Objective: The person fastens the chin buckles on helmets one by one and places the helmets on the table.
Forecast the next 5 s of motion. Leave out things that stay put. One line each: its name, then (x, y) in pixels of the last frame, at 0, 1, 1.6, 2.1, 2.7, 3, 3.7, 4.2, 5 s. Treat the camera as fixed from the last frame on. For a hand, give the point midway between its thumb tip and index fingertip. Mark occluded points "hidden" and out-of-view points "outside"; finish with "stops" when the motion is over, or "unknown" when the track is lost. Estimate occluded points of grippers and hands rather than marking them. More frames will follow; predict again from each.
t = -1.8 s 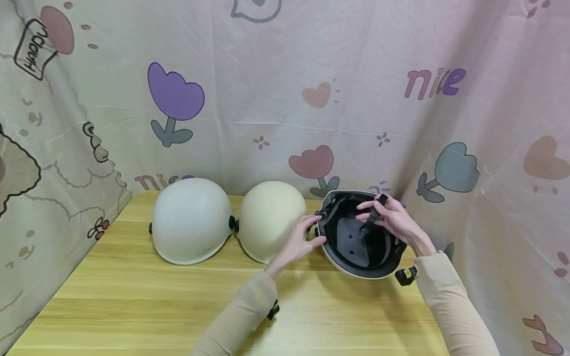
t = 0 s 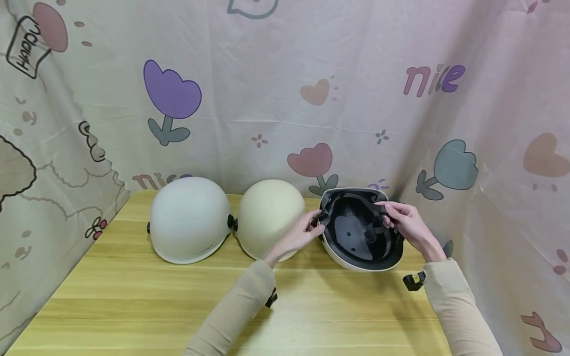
left hand: (318, 220) (311, 220) (319, 219) (339, 226) stops
right hand: (376, 208) (369, 219) (370, 222) (370, 223) (364, 223) (359, 224) stops

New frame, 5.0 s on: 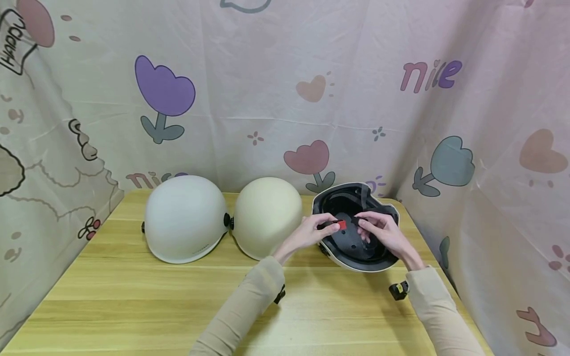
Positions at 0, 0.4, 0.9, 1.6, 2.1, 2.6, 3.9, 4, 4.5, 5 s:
right hand: (353, 222) (357, 220) (359, 219) (355, 226) (352, 228) (349, 229) stops

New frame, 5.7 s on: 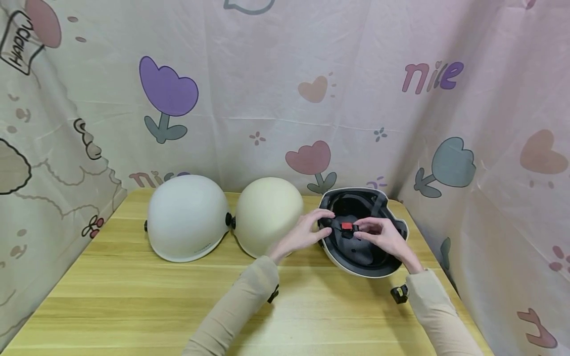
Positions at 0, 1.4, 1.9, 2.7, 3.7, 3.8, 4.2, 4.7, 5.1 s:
left hand: (329, 225) (319, 225) (316, 227) (311, 231) (311, 234) stops
right hand: (351, 232) (357, 233) (355, 235) (345, 239) (329, 231) (327, 231) (324, 229) (319, 227) (320, 227)

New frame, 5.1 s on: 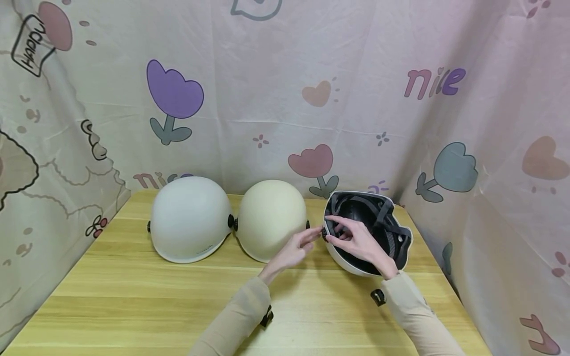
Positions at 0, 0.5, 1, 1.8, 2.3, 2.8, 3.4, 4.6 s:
white helmet with chin strap: (366, 233) (362, 230) (356, 229) (343, 225) (339, 224) (341, 224) (343, 224) (349, 219)
left hand: (313, 238) (315, 234) (317, 229) (316, 215) (315, 212) (315, 210) (316, 210) (323, 211)
right hand: (322, 230) (327, 223) (332, 216) (343, 199) (352, 197) (359, 194) (368, 192) (382, 193)

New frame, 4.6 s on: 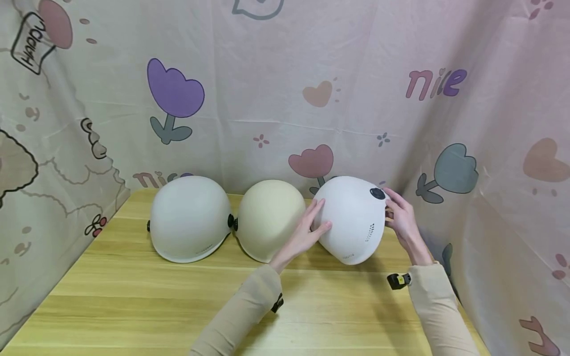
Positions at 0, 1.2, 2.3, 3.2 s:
white helmet with chin strap: (349, 220) (360, 223) (361, 229) (357, 233)
left hand: (323, 211) (325, 219) (324, 226) (326, 236)
right hand: (383, 193) (393, 199) (385, 210) (386, 220)

